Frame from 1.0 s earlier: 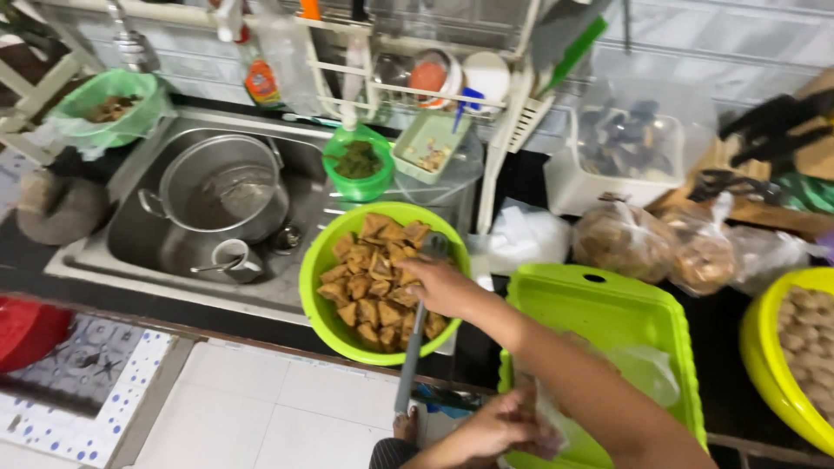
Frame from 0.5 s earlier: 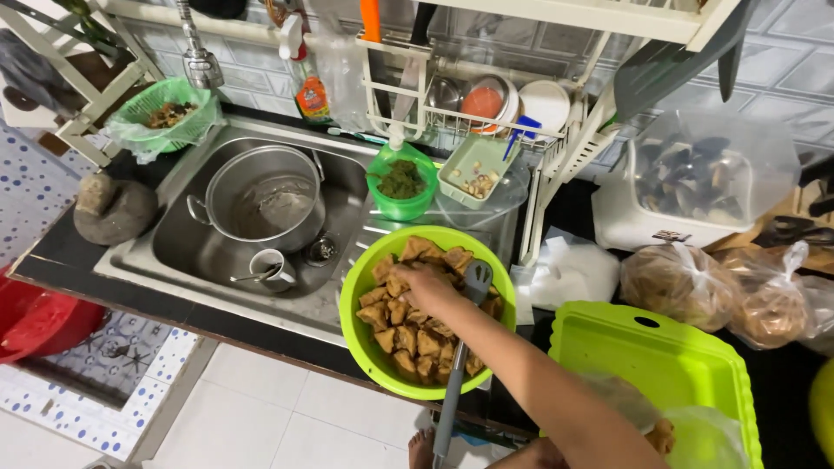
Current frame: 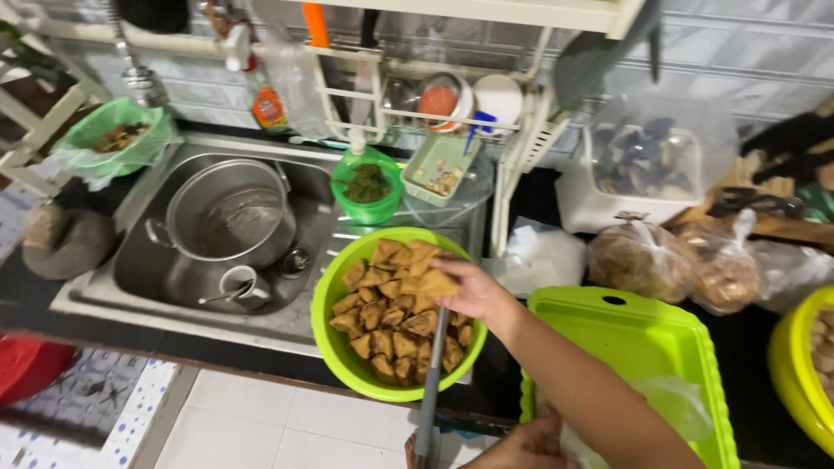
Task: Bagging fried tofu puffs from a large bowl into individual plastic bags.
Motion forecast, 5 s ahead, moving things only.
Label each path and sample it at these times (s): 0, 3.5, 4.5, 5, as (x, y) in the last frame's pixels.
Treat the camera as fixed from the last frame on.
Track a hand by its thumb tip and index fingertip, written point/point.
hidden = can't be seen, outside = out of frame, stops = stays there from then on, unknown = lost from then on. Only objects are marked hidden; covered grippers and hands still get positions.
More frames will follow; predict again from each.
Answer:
clear plastic bag of tofu puffs: (652, 419) (596, 425) (613, 417) (627, 432)
left hand: (569, 460)/(582, 424) (568, 455)/(590, 413) (578, 455)/(572, 394) (586, 466)/(591, 424)
right hand: (433, 264)/(419, 257) (429, 244)/(410, 248) (662, 459)/(649, 414) (479, 377)/(452, 349)

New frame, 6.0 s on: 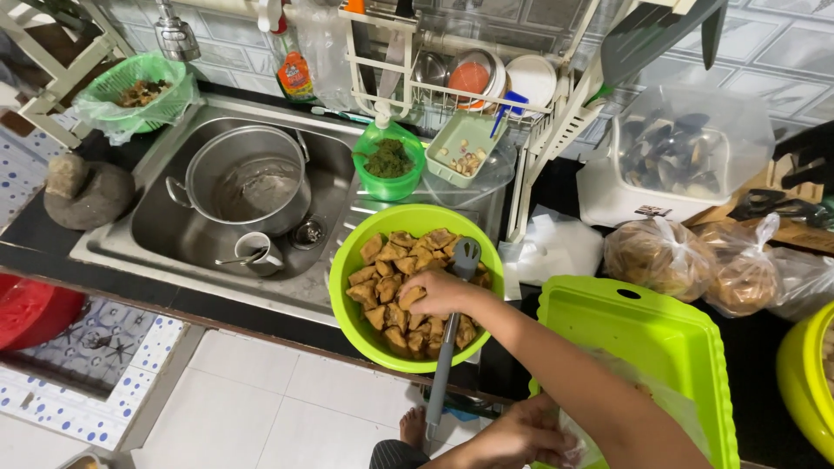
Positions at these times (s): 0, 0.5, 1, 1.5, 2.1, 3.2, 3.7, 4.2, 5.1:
clear plastic bag of tofu puffs: (632, 397) (628, 401) (601, 406) (613, 403) (626, 399) (652, 402) (657, 401) (642, 413) (605, 403)
handful of fried tofu puffs: (413, 298) (406, 311) (529, 321) (635, 399) hidden hidden hidden hidden hidden
handful of fried tofu puffs: hidden hidden hidden hidden hidden hidden (413, 309) (435, 303) (604, 401)
left hand: (573, 438)/(587, 402) (578, 442)/(574, 435) (577, 439)/(583, 393) (585, 447)/(589, 382) (596, 421)/(584, 365) (592, 468)/(605, 448) (595, 467)/(607, 449) (589, 467)/(597, 400) (573, 423)/(570, 371)
right hand: (415, 310)/(398, 301) (416, 332)/(391, 303) (564, 326)/(511, 289) (648, 420)/(614, 386) (679, 424)/(662, 371) (429, 326)/(392, 300) (434, 322)/(396, 300) (425, 292)/(414, 281) (602, 435)/(587, 385)

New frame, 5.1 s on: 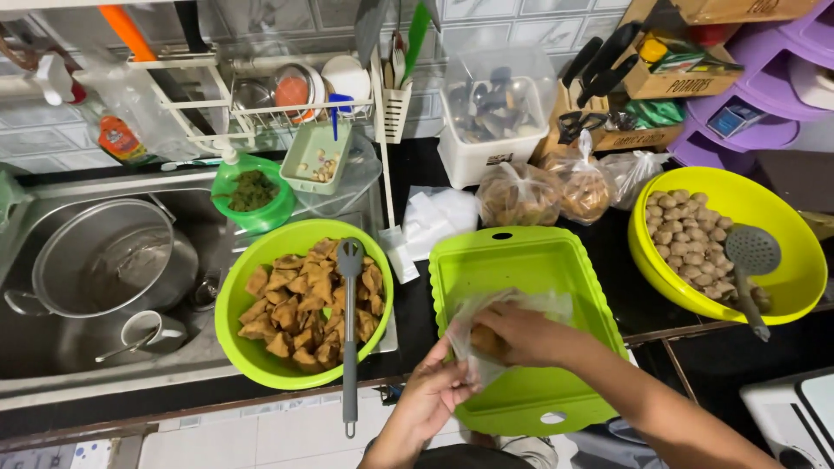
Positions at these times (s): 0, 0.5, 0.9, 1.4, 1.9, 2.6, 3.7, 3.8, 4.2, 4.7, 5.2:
clear plastic bag of tofu puffs: (489, 339) (496, 345) (504, 323) (502, 322) (505, 320) (486, 345) (498, 335) (499, 336) (495, 337) (502, 332) (507, 330)
handful of fried tofu puffs: hidden hidden hidden hidden (294, 319) (357, 300) (505, 324) (500, 327) (514, 333) hidden hidden
fried tofu puff: hidden hidden hidden hidden hidden hidden hidden hidden hidden (532, 389) (580, 324)
left hand: (466, 367)/(457, 324) (471, 375)/(463, 346) (472, 392)/(474, 387) (463, 384)/(471, 364) (467, 383)/(478, 359) (470, 384)/(473, 344) (472, 374)/(456, 329) (473, 371)/(458, 328) (466, 370)/(453, 327) (464, 356)/(462, 326) (478, 355)/(469, 320)
right hand: (492, 367)/(472, 330) (402, 327)/(383, 313) (305, 317)/(233, 317) (297, 335)/(239, 331) (281, 319)/(262, 313) (376, 285)/(324, 283) (520, 340)/(509, 306) (506, 346)/(510, 321) (524, 322)/(511, 307) (522, 396)/(530, 368) (576, 337)/(567, 326)

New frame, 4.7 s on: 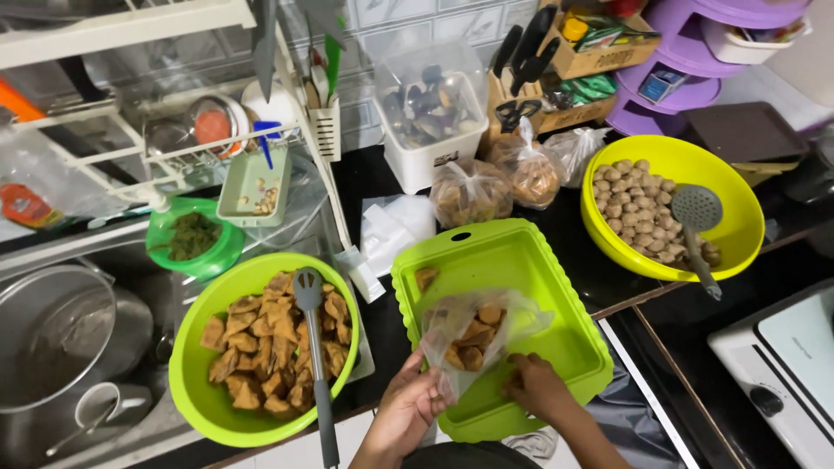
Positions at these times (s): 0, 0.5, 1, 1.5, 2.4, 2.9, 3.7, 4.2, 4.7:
clear plastic bag of tofu puffs: (472, 336) (476, 334) (474, 333) (479, 328) (480, 331) (506, 313) (503, 315) (503, 327) (494, 333)
fried tofu puff: (513, 382) (541, 320) hidden hidden hidden hidden hidden hidden hidden
left hand: (437, 369)/(432, 336) (450, 365)/(438, 330) (462, 372)/(443, 332) (468, 371)/(435, 332) (465, 378)/(445, 342) (486, 335)/(466, 293) (466, 318)/(470, 309) (486, 308)/(476, 282) (500, 314)/(483, 284)
right hand: (505, 391)/(508, 361) (539, 333)/(529, 324) (468, 277)/(447, 268) (437, 272)/(432, 274) (526, 298)/(538, 305) (544, 290)/(543, 294) (547, 297)/(547, 300) (519, 307)/(504, 296) (494, 325)/(487, 288)

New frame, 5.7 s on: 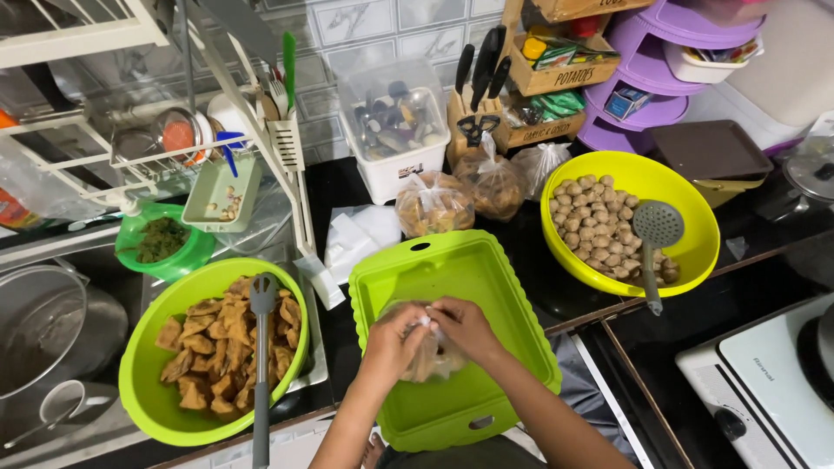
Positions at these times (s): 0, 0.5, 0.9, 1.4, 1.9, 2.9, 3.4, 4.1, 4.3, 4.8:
left hand: (432, 325)/(429, 322) (429, 322)/(424, 317) (429, 322)/(422, 319) (401, 313)/(397, 321) (392, 322)/(397, 328) (428, 328)/(425, 332) (419, 335)/(425, 325) (422, 323)/(419, 324) (421, 330)/(417, 334) (407, 308)/(410, 307)
right hand: (428, 311)/(428, 324) (433, 339)/(429, 336) (429, 339)/(433, 321) (448, 328)/(452, 335) (470, 328)/(474, 340) (434, 325)/(428, 329) (431, 322)/(423, 323) (431, 352)/(425, 339) (425, 342)/(431, 328) (429, 358)/(424, 353)

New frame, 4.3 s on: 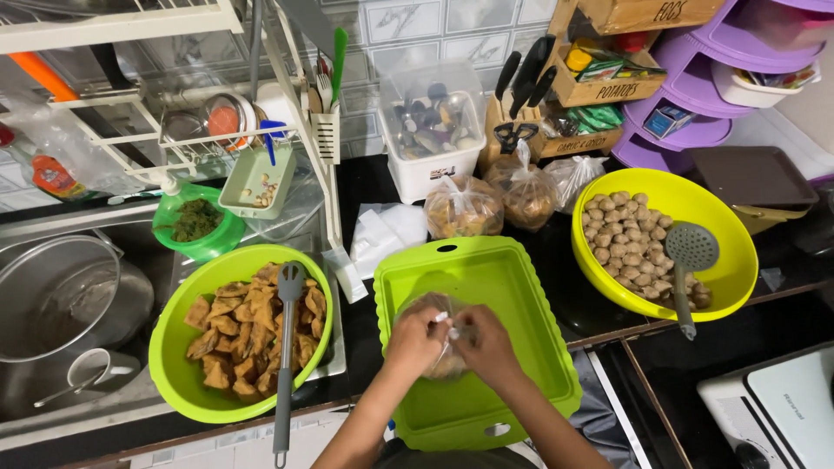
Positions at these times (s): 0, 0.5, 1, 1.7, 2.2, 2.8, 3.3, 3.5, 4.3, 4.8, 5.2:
clear plastic bag of tofu puffs: (438, 341) (438, 339) (437, 336) (473, 284) (487, 275) stops
green plastic tray: (473, 339) (473, 339) (473, 339) (468, 336) (476, 326) stops
folded empty plastic bag: hidden hidden hidden hidden (376, 223) (376, 223) (376, 223) (377, 225) (385, 230) (382, 193) (353, 170)
left hand: (449, 328)/(443, 331) (435, 305)/(438, 304) (421, 298)/(416, 288) (383, 290)/(385, 283) (398, 264)/(402, 257) (442, 346)/(442, 348) (385, 238)/(373, 241) (387, 246)/(369, 241) (384, 250)/(380, 229) (362, 203)/(363, 181) (366, 188)/(356, 188)
right hand: (450, 341)/(456, 327) (454, 357)/(449, 352) (455, 355)/(462, 317) (503, 276)/(498, 269) (503, 286)/(503, 262) (503, 286)/(503, 261) (503, 288)/(504, 262) (504, 289)/(505, 263) (503, 290)/(505, 263) (505, 288)/(504, 262) (500, 291)/(501, 255)

